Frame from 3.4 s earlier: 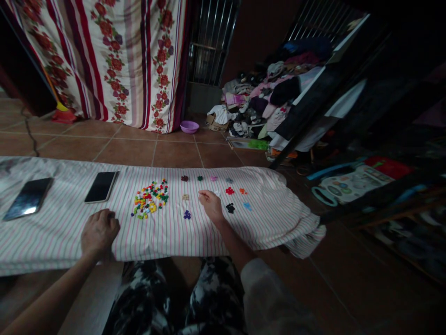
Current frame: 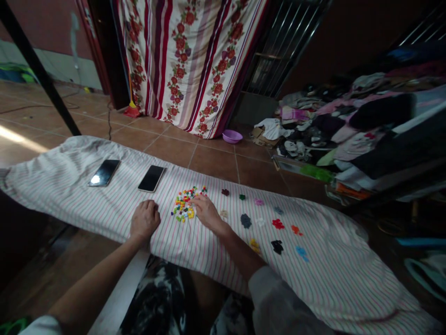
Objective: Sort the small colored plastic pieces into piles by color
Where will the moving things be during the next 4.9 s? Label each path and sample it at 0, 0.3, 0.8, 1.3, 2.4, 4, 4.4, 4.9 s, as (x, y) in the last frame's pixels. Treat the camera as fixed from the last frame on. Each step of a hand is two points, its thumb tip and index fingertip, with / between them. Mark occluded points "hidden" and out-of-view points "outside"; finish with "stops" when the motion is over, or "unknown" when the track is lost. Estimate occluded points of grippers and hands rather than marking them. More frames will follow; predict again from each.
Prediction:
small orange plastic piece: hidden hidden hidden hidden (196, 192) (247, 242) (286, 235) (284, 229)
right hand: (195, 205)/(186, 203) (185, 204)/(177, 203) (189, 200)/(180, 195) (207, 201)/(199, 197) (196, 196)/(193, 196) (250, 246)/(248, 244) (286, 239)/(284, 236) (287, 235)/(281, 231)

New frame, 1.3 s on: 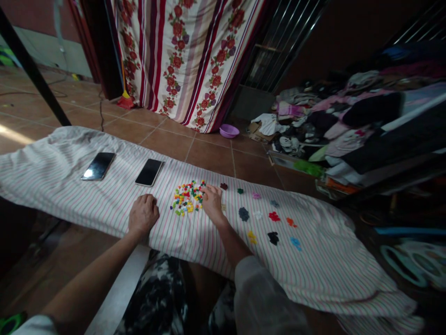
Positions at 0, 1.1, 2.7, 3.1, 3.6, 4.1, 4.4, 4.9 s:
small orange plastic piece: hidden (196, 186) (247, 234) (284, 227) (281, 221) (281, 221) (282, 224) hidden
right hand: (207, 195)/(199, 191) (197, 190)/(193, 190) (250, 238)/(248, 236) (284, 231)/(282, 228) (285, 227)/(279, 223) (285, 226)/(279, 221) (286, 228)/(278, 223) (256, 221)/(249, 216)

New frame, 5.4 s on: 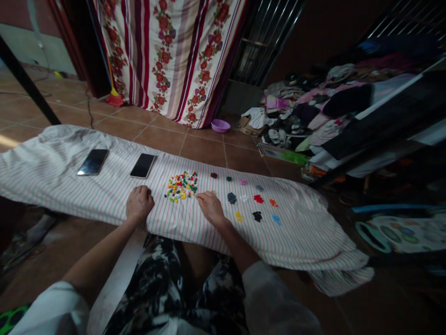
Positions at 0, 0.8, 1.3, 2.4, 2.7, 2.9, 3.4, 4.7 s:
small dark brown plastic piece: hidden hidden (178, 188) (179, 185) (199, 178) (213, 176) (218, 178) hidden
right hand: (200, 199)/(194, 198) (180, 191)/(174, 192) (179, 191)/(175, 193) (181, 188)/(179, 186) (200, 181)/(198, 179) (215, 180)/(212, 177) (218, 180)/(216, 177) (186, 191)/(184, 188)

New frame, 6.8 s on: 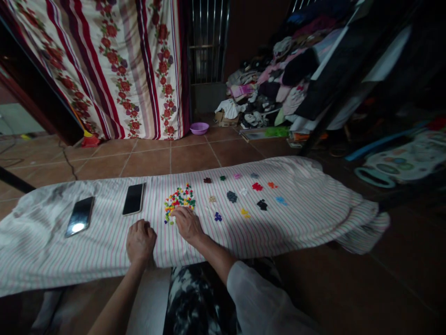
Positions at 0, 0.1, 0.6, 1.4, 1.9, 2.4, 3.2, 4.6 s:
small dark brown plastic piece: (171, 213) (172, 214) (213, 180) (212, 180) (208, 180) hidden hidden hidden
left hand: (147, 228)/(149, 224) (147, 228)/(149, 224) (147, 228)/(148, 225) (147, 228)/(148, 224) (146, 228)/(148, 224) (146, 227)/(148, 225) (146, 228)/(148, 226) (157, 229)/(156, 226)
right hand: (176, 217)/(169, 216) (177, 217)/(169, 216) (215, 184)/(210, 178) (215, 187)/(210, 178) (210, 185)/(205, 176) (194, 189)/(185, 183) (184, 203)/(173, 197) (199, 221)/(193, 212)

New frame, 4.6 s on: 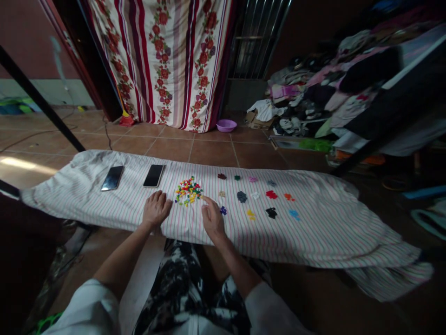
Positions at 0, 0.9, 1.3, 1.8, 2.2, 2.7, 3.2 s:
left hand: (170, 204)/(169, 201) (191, 203)/(181, 187) (194, 191)/(195, 184) (197, 191)/(200, 187) (196, 203)/(198, 193) (204, 207)/(206, 196) (206, 203)/(206, 191)
right hand: (206, 206)/(203, 198) (315, 223)/(314, 217) (311, 226)/(311, 219) (310, 225)/(314, 219) (311, 225)/(312, 221) stops

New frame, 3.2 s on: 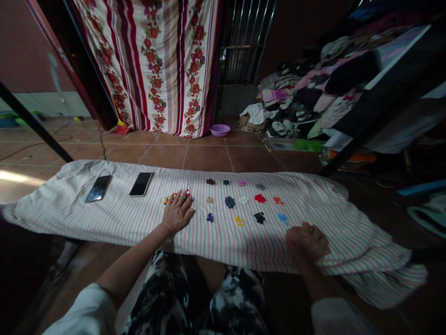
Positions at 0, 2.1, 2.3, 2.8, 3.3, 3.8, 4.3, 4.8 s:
left hand: (191, 211)/(192, 198) (181, 217)/(174, 201) (178, 219)/(173, 203) (179, 222)/(175, 204) (176, 223)/(170, 208) (178, 224)/(180, 210) (182, 222)/(184, 208) (179, 220)/(182, 206)
right hand: (297, 229)/(299, 226) (297, 230)/(297, 224) (296, 229)/(297, 225) (306, 235)/(306, 226) (241, 235)/(234, 227) (188, 261)/(181, 256) (194, 276)/(187, 276) (194, 291)/(190, 294)

